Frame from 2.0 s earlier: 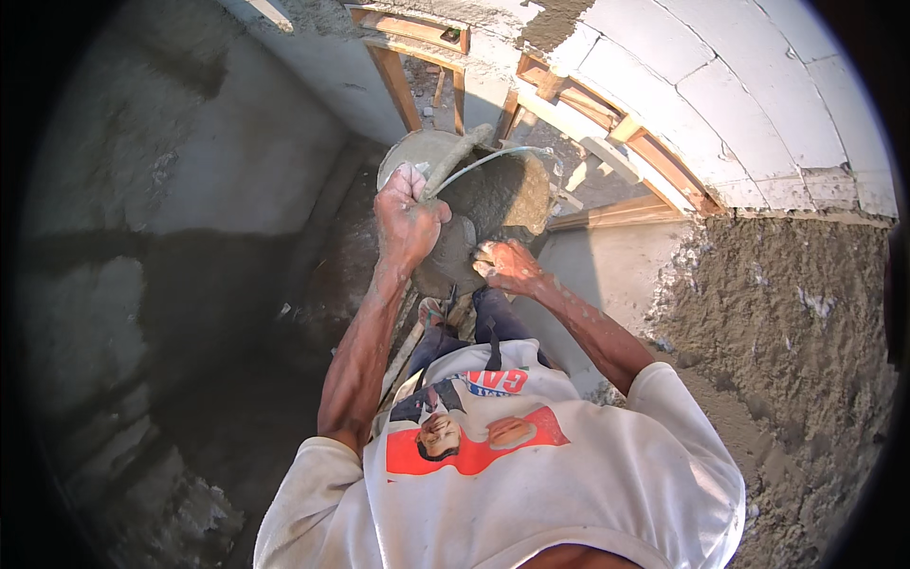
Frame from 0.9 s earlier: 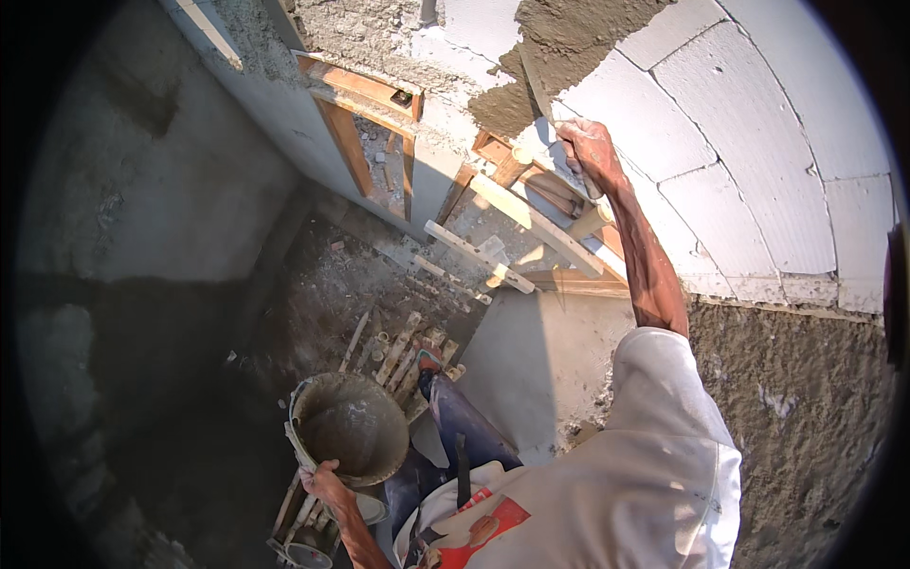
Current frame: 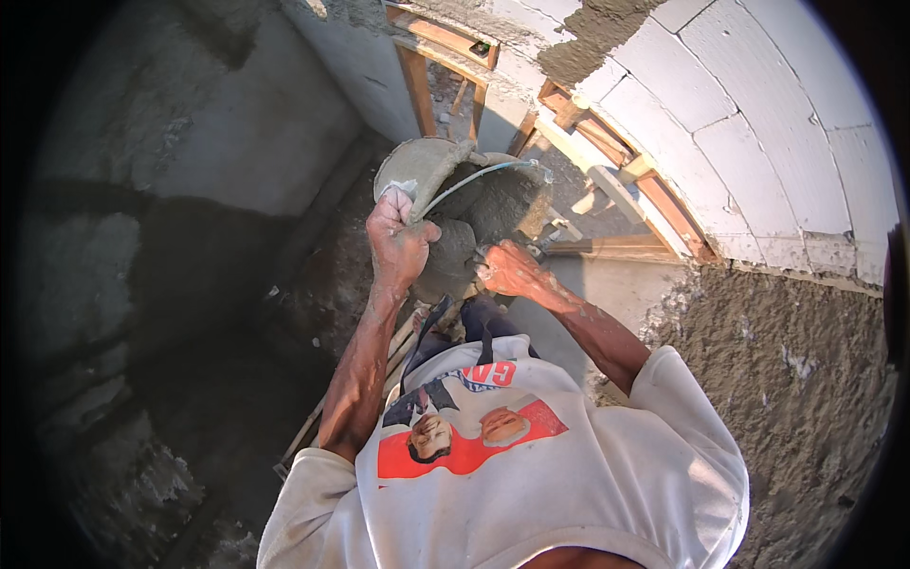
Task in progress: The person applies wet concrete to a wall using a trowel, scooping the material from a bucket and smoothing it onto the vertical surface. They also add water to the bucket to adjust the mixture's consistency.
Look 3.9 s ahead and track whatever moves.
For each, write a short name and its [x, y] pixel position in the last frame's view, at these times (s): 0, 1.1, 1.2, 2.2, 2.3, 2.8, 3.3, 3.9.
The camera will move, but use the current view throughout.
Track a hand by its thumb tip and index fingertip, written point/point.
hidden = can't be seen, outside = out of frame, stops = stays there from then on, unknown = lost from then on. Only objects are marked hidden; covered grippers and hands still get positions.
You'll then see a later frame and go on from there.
mortar-coated bucket with wire handle: [464, 211] [396, 296] [399, 292] [439, 244] [433, 243] [390, 267] [375, 300] [441, 234]
steel trowel with wooden handle: [459, 250] [635, 53] [623, 71] [419, 265] [417, 266] [437, 209] outside [481, 216]
left hand: [431, 226]/[409, 223] [368, 326]/[352, 317] [369, 321]/[354, 314] [400, 247]/[371, 241] [394, 246]/[365, 243] [353, 292]/[337, 291] [350, 327]/[335, 320] [407, 250]/[396, 231]
right hand: [488, 281]/[495, 267] [640, 75]/[635, 90] [628, 93]/[625, 108] [443, 290]/[449, 279] [434, 295]/[440, 282] [482, 239]/[491, 227] [705, 13]/[701, 28] [498, 256]/[501, 242]

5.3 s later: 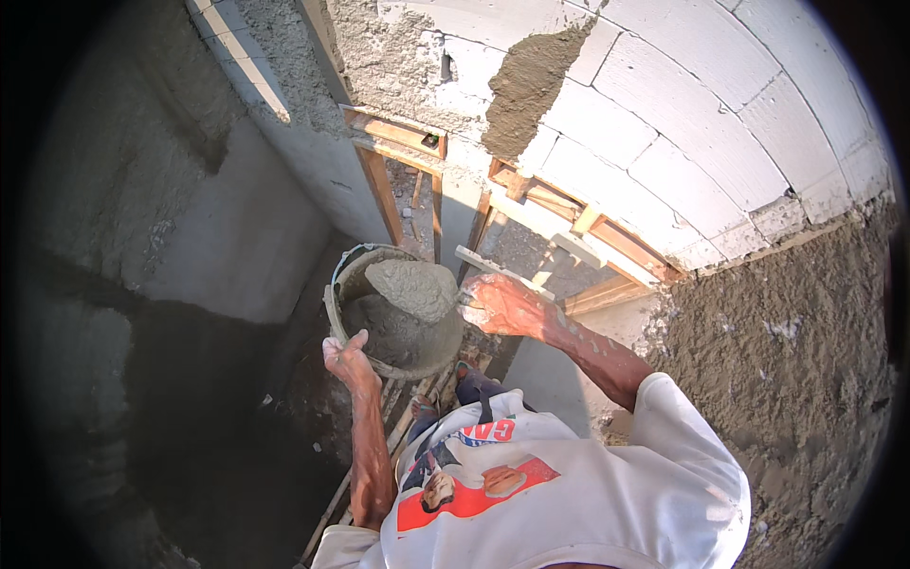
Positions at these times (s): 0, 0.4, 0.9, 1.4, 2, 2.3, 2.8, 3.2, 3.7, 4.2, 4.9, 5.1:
mortar-coated bucket with wire handle: [394, 316] [376, 360] [405, 339] [442, 283] [436, 310] [414, 308] [358, 375] [377, 378] [436, 289] [447, 280] [418, 325] [425, 315]
steel trowel with wooden handle: [428, 292] [529, 84] [536, 197] [485, 276] [418, 338] [421, 316] [534, 63] [643, 43] [466, 286] [436, 284] [439, 324] [483, 286]
left hand: [365, 334]/[348, 342] [359, 384]/[338, 383] [380, 362]/[366, 363] [418, 309]/[398, 309] [396, 319]/[372, 320] [377, 317]/[359, 329] [346, 397]/[334, 397] [357, 398]/[343, 396] [413, 301]/[401, 288] [394, 269]/[368, 263] [381, 324]/[361, 327] [391, 322]/[364, 328]
right hand: [471, 312]/[475, 295] [560, 87]/[568, 96] [560, 213]/[562, 217] [489, 310]/[487, 301] [441, 366]/[445, 355] [449, 339]/[464, 330] [587, 75]/[589, 88] [664, 60]/[667, 80] [481, 322]/[483, 311] [463, 323]/[461, 302] [458, 357]/[458, 337] [467, 336]/[473, 311]

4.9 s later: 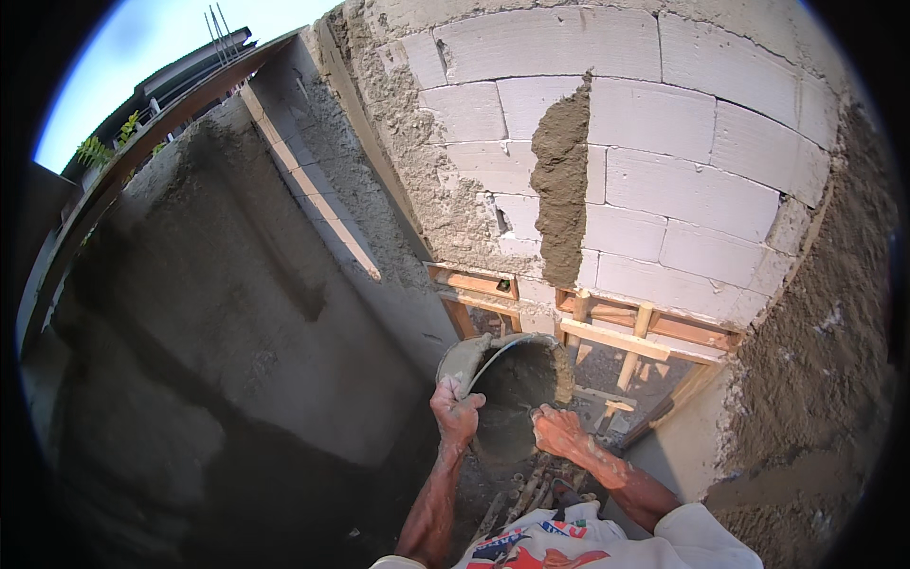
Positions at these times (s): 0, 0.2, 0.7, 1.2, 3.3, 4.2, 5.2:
mortar-coated bucket with wire handle: [506, 393] [510, 380] [524, 382] [489, 396] [505, 355] [493, 364] [485, 434]
steel trowel with wooden handle: [526, 407] [557, 371] [512, 415] [519, 331] [551, 374] [506, 345] [633, 291]
left hand: [479, 394]/[463, 395] [486, 389]/[466, 391] [486, 387]/[466, 395] [456, 418]/[446, 418] [489, 380]/[468, 382] [457, 389]/[448, 392] [466, 448]/[453, 445]
right hand: [544, 433]/[543, 417] [549, 412]/[552, 393] [525, 444]/[532, 437] [560, 346]/[558, 330] [551, 401]/[556, 396] [539, 364]/[544, 352] [650, 298]/[650, 308]

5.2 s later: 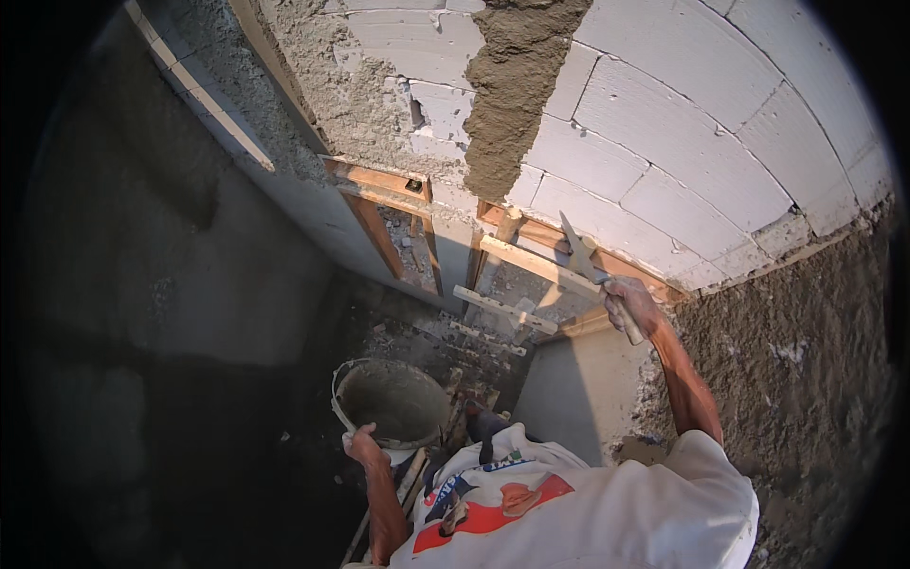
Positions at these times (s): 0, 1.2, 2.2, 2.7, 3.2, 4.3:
mortar-coated bucket with wire handle: [391, 404] [408, 410] [427, 412] [404, 370] hidden [376, 450]
steel trowel with wooden handle: [589, 267] [455, 385] [420, 411] [414, 384] [848, 199] [546, 436]
left hand: [372, 425]/[358, 418] [363, 421]/[335, 424] [387, 444]/[356, 445] [366, 393]/[353, 401] [344, 450]/[335, 448] [353, 474]/[361, 469]
right hand: [609, 284]/[606, 296] [466, 416]/[462, 400] [442, 450]/[445, 430] [443, 434]/[429, 422] [642, 274]/[742, 157] [533, 455]/[541, 457]

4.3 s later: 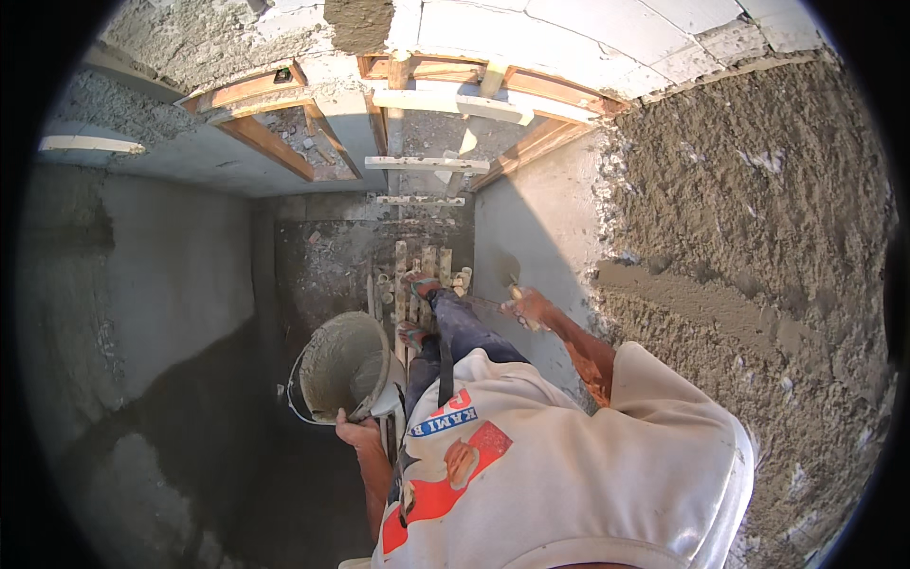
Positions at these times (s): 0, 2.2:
steel trowel with wooden handle: [512, 280] [517, 344]
left hand: [337, 408]/[342, 398] [384, 382]/[381, 392]
right hand: [505, 307]/[514, 305] [504, 373]/[509, 373]

